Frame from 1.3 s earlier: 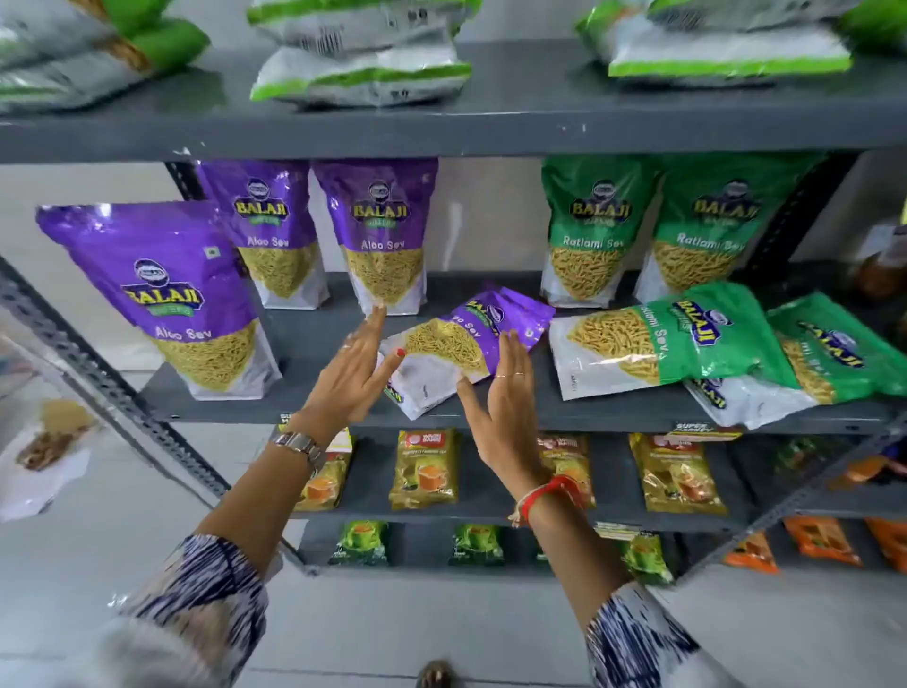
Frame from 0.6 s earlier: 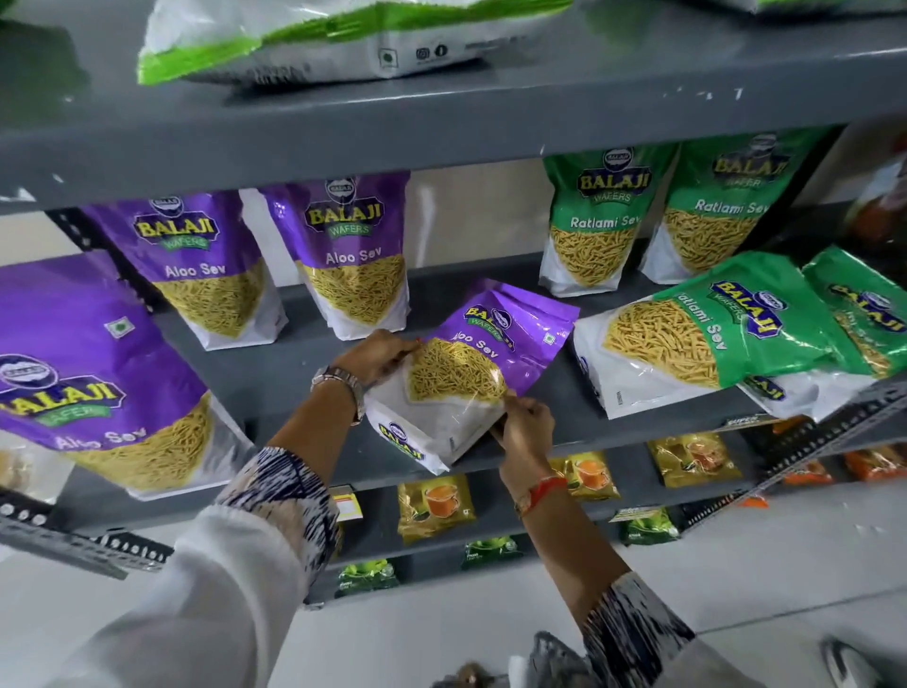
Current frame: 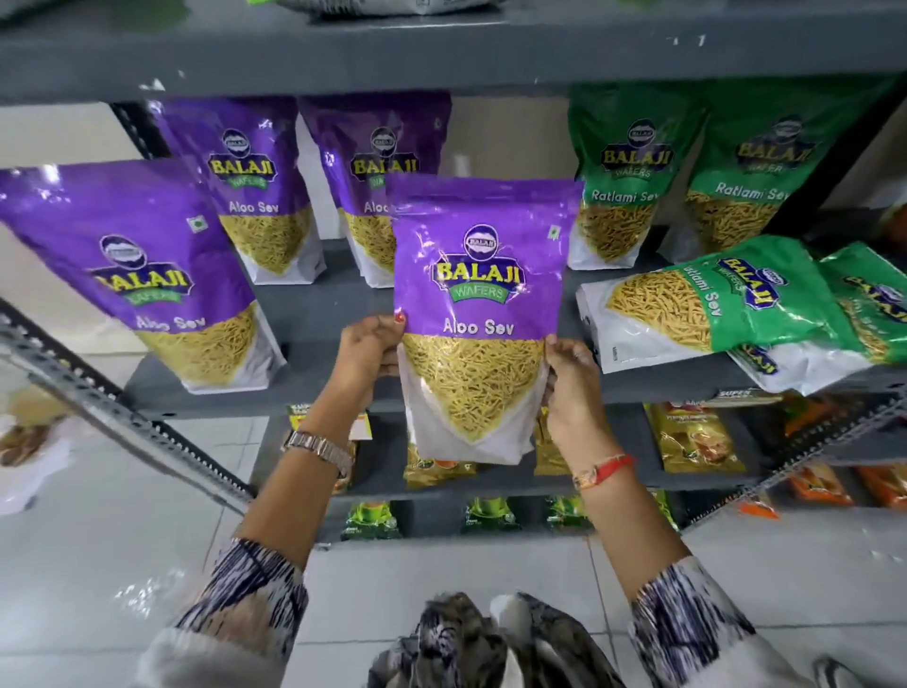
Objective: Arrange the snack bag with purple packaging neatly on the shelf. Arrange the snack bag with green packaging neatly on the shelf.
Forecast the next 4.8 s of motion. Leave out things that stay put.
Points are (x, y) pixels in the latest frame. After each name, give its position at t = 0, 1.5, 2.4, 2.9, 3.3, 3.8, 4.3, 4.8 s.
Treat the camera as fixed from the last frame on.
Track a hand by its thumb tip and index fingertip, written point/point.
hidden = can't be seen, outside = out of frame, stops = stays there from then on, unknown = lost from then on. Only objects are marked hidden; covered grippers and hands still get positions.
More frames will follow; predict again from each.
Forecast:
purple Balaji Aloo Sev bag: (476, 315) (364, 276) stops
green Balaji Ratlami Sev bag: (709, 305) (709, 305) (697, 304) (708, 311) (722, 295) (714, 287) (653, 250) (660, 248)
left hand: (396, 321)/(402, 331) (292, 303)/(278, 296) (666, 266)/(655, 282) (639, 286)/(646, 292) (619, 306)/(635, 305) (607, 308)/(622, 306) (576, 263)/(597, 260) (585, 276)/(573, 273)
right hand: (543, 343)/(545, 349) (443, 298)/(447, 295) (702, 353)/(702, 356) (757, 355)/(758, 356) (791, 339)/(797, 337) (799, 324)/(803, 326) (719, 273)/(724, 272) (763, 287)/(771, 272)

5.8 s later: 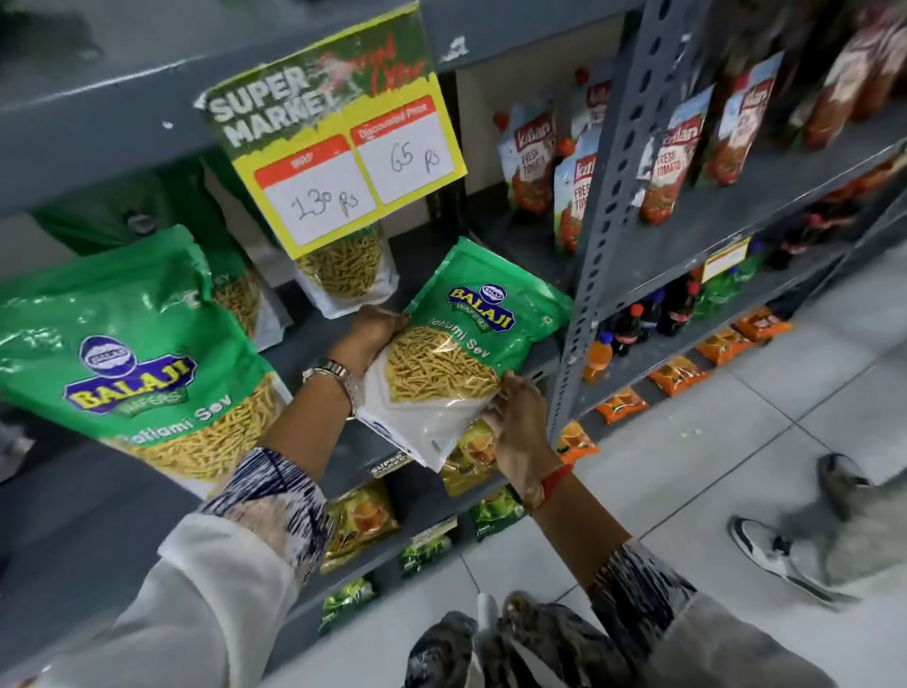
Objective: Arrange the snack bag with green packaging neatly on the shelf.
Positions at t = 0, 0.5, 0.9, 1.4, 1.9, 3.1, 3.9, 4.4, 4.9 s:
green Balaji Ratlami Sev bag: (142, 383) (142, 383) (142, 383) (142, 383) (142, 383) (142, 383) (154, 399) (160, 396) (187, 383)
green Balaji Ratlami Sev bag: (456, 352) (429, 375) (421, 430) (387, 318) (384, 292) (410, 291) stops
left hand: (411, 321)/(412, 327) (340, 420)/(346, 406) (316, 498)/(335, 486) (307, 378)/(315, 366) (316, 345)/(323, 334) (339, 409)/(338, 391) (127, 444)/(148, 432) (143, 449)/(150, 440) (164, 437)/(165, 424)
right hand: (504, 378)/(493, 380) (511, 391)/(503, 395) (519, 440)/(515, 453) (462, 306)/(454, 312) (450, 276)/(440, 278) (488, 351)/(491, 345) (238, 400)/(248, 380) (249, 400)/(250, 381) (270, 387)/(283, 364)

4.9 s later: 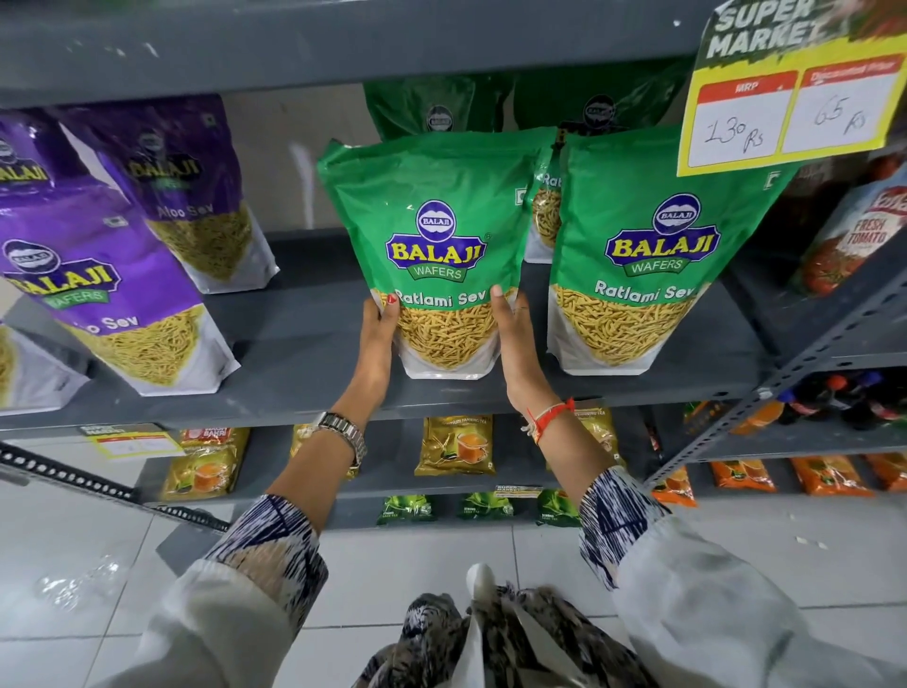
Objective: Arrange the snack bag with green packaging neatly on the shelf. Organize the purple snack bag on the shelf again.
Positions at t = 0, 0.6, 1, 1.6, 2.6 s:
purple Balaji Aloo Sev bag: (102, 295) (102, 295) (102, 295) (107, 296) (143, 289)
purple Balaji Aloo Sev bag: (28, 369) (28, 369) (28, 369) (28, 369) outside
left hand: (396, 299)/(396, 290) (250, 367)/(253, 354) (75, 369)/(70, 359) (81, 318)/(115, 314) outside
right hand: (490, 294)/(497, 281) (389, 383)/(401, 376) (211, 330)/(242, 311) (167, 319)/(188, 305) outside/(64, 330)

